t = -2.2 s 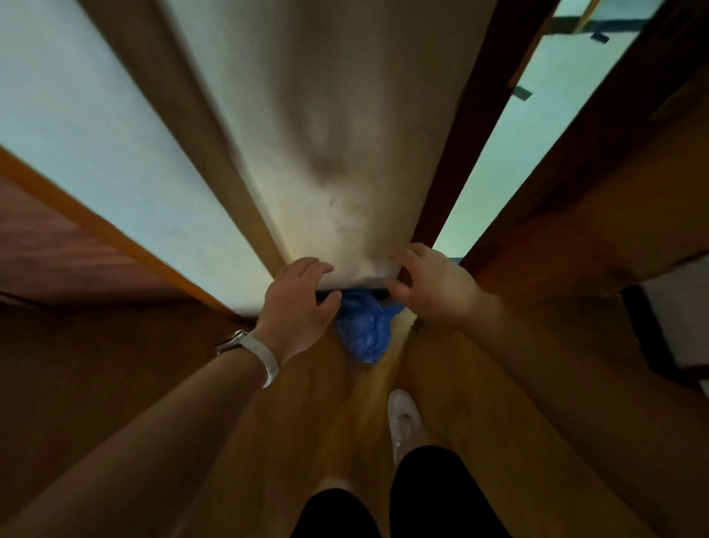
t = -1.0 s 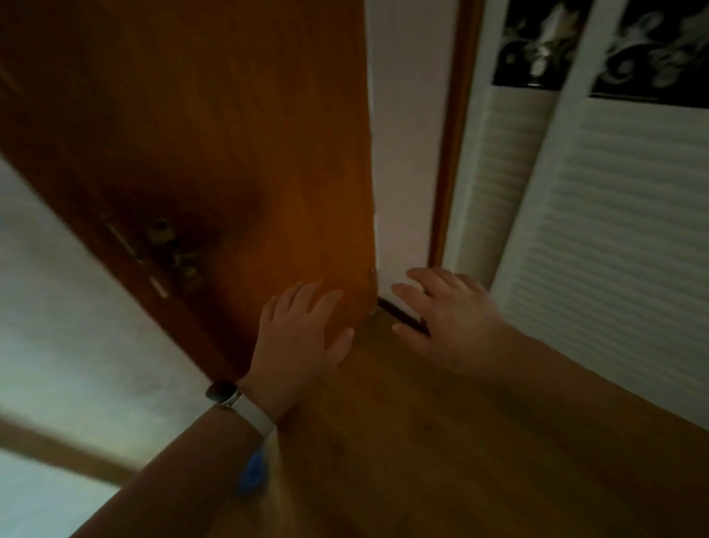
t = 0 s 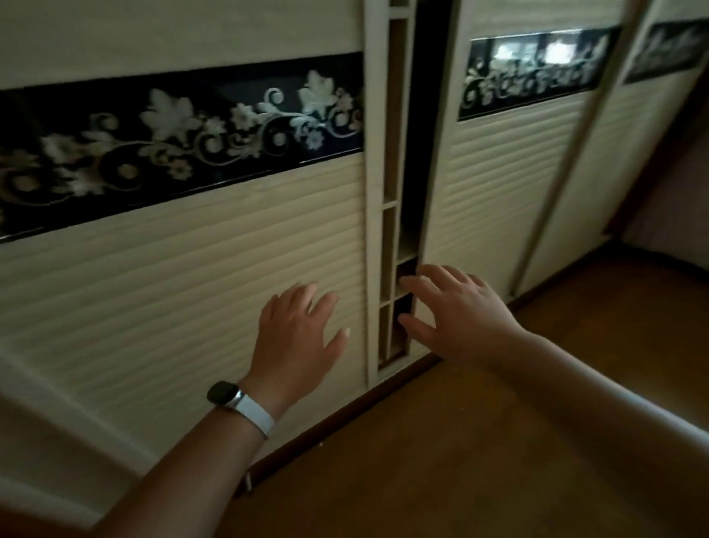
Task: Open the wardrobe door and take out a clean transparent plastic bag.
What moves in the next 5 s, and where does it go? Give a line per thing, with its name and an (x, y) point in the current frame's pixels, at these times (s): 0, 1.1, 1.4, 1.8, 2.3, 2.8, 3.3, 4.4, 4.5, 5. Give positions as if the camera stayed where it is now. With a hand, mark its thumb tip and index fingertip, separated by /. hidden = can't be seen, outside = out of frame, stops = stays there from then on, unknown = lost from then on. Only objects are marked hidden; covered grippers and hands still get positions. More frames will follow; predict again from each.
cream sliding wardrobe door with black floral band: (510, 155) (510, 155) (510, 155) (510, 155) (510, 155) (510, 155) (510, 155) (510, 155) (508, 67) (519, 69)
left hand: (346, 327)/(333, 298) (586, 259)/(580, 242) (648, 243)/(640, 228) (665, 220)/(663, 205) (687, 176)/(689, 167) outside (708, 126)/(703, 115) (619, 52)/(622, 33) stops
right hand: (400, 315)/(400, 275) (626, 255)/(640, 239) (708, 236)/outside outside outside outside outside (636, 56)/(640, 39) (632, 53)/(638, 36) (617, 58)/(627, 38)

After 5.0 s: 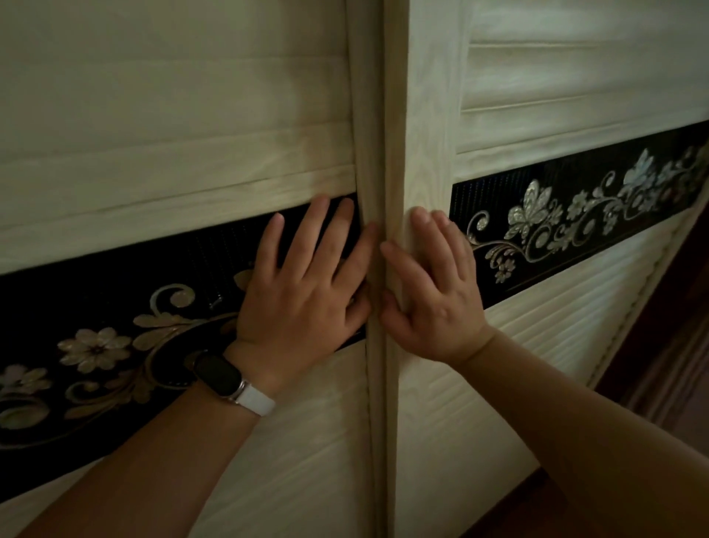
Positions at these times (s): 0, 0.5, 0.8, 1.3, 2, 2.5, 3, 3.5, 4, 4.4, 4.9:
cream sliding wardrobe door with black floral band: (166, 272) (180, 270) (228, 232) (302, 212) (303, 277) stops
transparent plastic bag: hidden hidden hidden hidden (361, 282) (361, 282) (361, 282) (361, 282) (355, 287) (349, 290) (355, 299)
left hand: (363, 273)/(362, 217) (364, 270)/(364, 216) (449, 258)/(462, 204) (553, 188)/(557, 115) (611, 173)/(612, 103) (622, 170)/(630, 104) (576, 211)/(569, 168) (470, 318)/(457, 277) (433, 277)/(435, 236) (396, 282)/(398, 226) (400, 279)/(399, 225)
right hand: (382, 282)/(384, 233) (426, 266)/(429, 217) (457, 266)/(489, 208) (494, 277)/(534, 221) (560, 249)/(595, 198) (571, 249)/(601, 198) (579, 264)/(597, 224) (507, 311)/(499, 282) (397, 303)/(388, 271) (356, 303)/(344, 266) (372, 312)/(361, 298)

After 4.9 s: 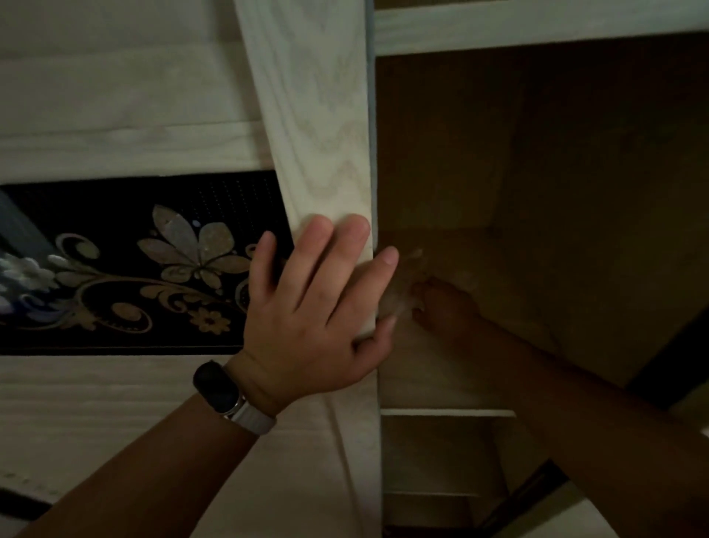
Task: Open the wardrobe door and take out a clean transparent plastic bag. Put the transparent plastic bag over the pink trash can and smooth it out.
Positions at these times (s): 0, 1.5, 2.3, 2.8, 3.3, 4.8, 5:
transparent plastic bag: (403, 288) (529, 457) outside hidden hidden hidden hidden
left hand: (387, 303)/(384, 231) (524, 447)/(517, 460) outside unknown
right hand: (413, 312)/(411, 289) (557, 524)/(555, 493) outside unknown

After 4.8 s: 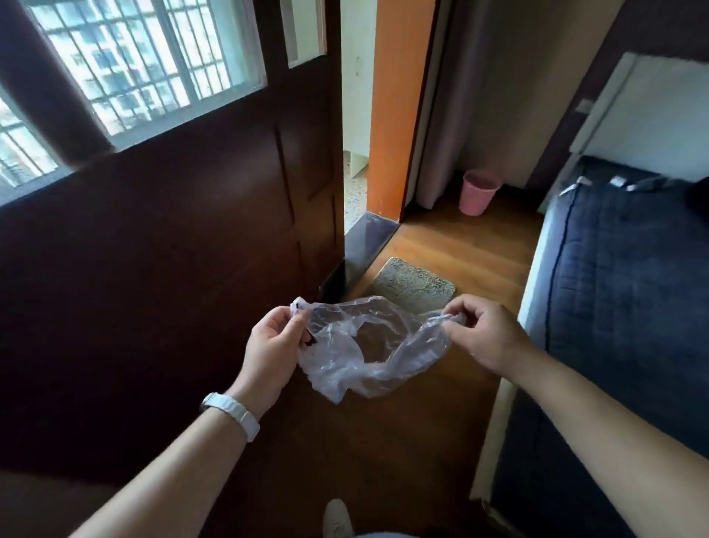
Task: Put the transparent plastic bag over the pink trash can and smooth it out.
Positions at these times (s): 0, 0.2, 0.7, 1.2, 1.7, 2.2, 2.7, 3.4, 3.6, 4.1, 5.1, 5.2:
transparent plastic bag: (371, 347) (380, 288) (432, 222) (491, 156) (502, 137) (516, 95) (536, 102) (537, 87) (528, 96) (509, 129) (487, 176) (487, 176)
left hand: (305, 311)/(309, 330) (324, 254)/(327, 270) (400, 186)/(401, 197) (469, 129)/(468, 137) (483, 105)/(474, 118) (497, 79)/(489, 90) (519, 86)/(515, 92) (521, 79)/(520, 83) (512, 91)/(511, 94) (495, 124)/(494, 127) (474, 168)/(473, 169) (472, 169)/(471, 169)
right hand: (443, 325)/(443, 324) (448, 283)/(448, 282) (480, 215)/(483, 209) (530, 161)/(531, 157) (541, 133)/(543, 129) (548, 101)/(550, 98) (562, 99)/(563, 97) (558, 89)/(558, 87) (547, 95)/(547, 94) (524, 130)/(524, 129) (497, 173)/(496, 171) (498, 175)/(498, 174)

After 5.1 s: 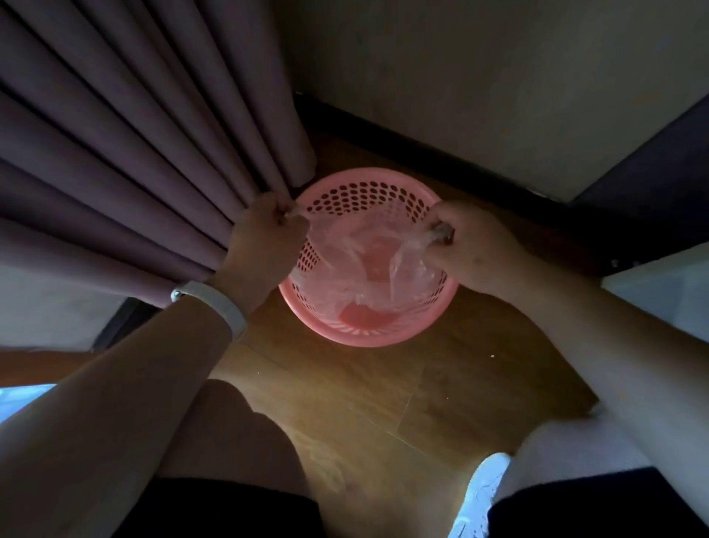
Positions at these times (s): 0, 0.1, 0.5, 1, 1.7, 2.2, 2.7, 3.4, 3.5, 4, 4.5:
transparent plastic bag: (366, 266) (365, 268) (392, 262) (385, 269) (373, 279) (368, 286) (367, 284) (365, 273) (365, 271) (365, 269) (377, 272)
pink perforated trash can: (368, 257) (368, 257) (368, 257) (368, 257) (368, 257) (366, 249) (365, 248) (363, 243) (362, 242) (360, 244) (371, 251)
left hand: (297, 213)/(300, 212) (282, 221)/(289, 212) (381, 310)/(396, 266) (356, 297)/(353, 292) (316, 338)/(322, 336) (323, 321)/(302, 318) (336, 350)/(293, 316) (278, 282)/(284, 244) (278, 278)/(282, 240) (286, 242)/(284, 221) (327, 247)/(298, 204)
right hand: (424, 244)/(417, 232) (430, 258)/(426, 255) (448, 270)/(451, 276) (447, 295)/(434, 247) (444, 324)/(445, 339) (417, 339)/(454, 353) (409, 346)/(410, 306) (436, 303)/(440, 280) (439, 300)/(438, 279) (434, 268)/(446, 246) (439, 279)/(450, 227)

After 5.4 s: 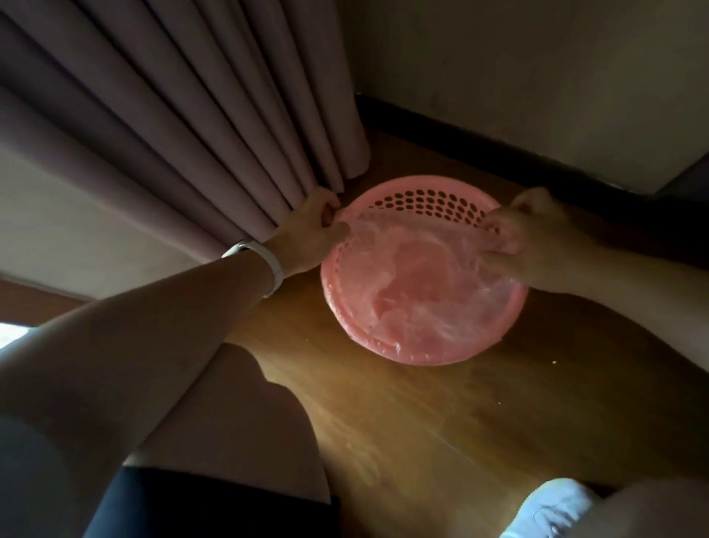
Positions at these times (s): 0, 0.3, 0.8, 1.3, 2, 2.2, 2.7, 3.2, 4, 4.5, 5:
transparent plastic bag: (423, 283) (425, 286) (425, 280) (427, 296) (425, 302) (424, 304) (424, 305) (422, 298) (421, 304) (416, 322) (418, 321)
pink perforated trash can: (424, 270) (426, 270) (426, 271) (429, 291) (426, 300) (425, 301) (424, 302) (425, 299) (422, 306) (417, 323) (417, 321)
left hand: (348, 225)/(342, 209) (363, 232)/(364, 215) (348, 195)/(349, 201) (378, 221)/(375, 216) (370, 199)/(370, 209) (365, 192)/(367, 212) (379, 204)/(382, 214) (364, 207)/(363, 233) (362, 200)/(349, 215) (364, 234)/(368, 234) (394, 215)/(390, 213)
right hand: (475, 256)/(483, 221) (479, 244)/(482, 234) (498, 210)/(500, 211) (489, 207)/(485, 211) (479, 217)/(485, 224) (488, 217)/(490, 227) (463, 209)/(468, 208) (461, 188)/(452, 189) (466, 191)/(466, 196) (469, 227)/(467, 221) (479, 234)/(483, 225)

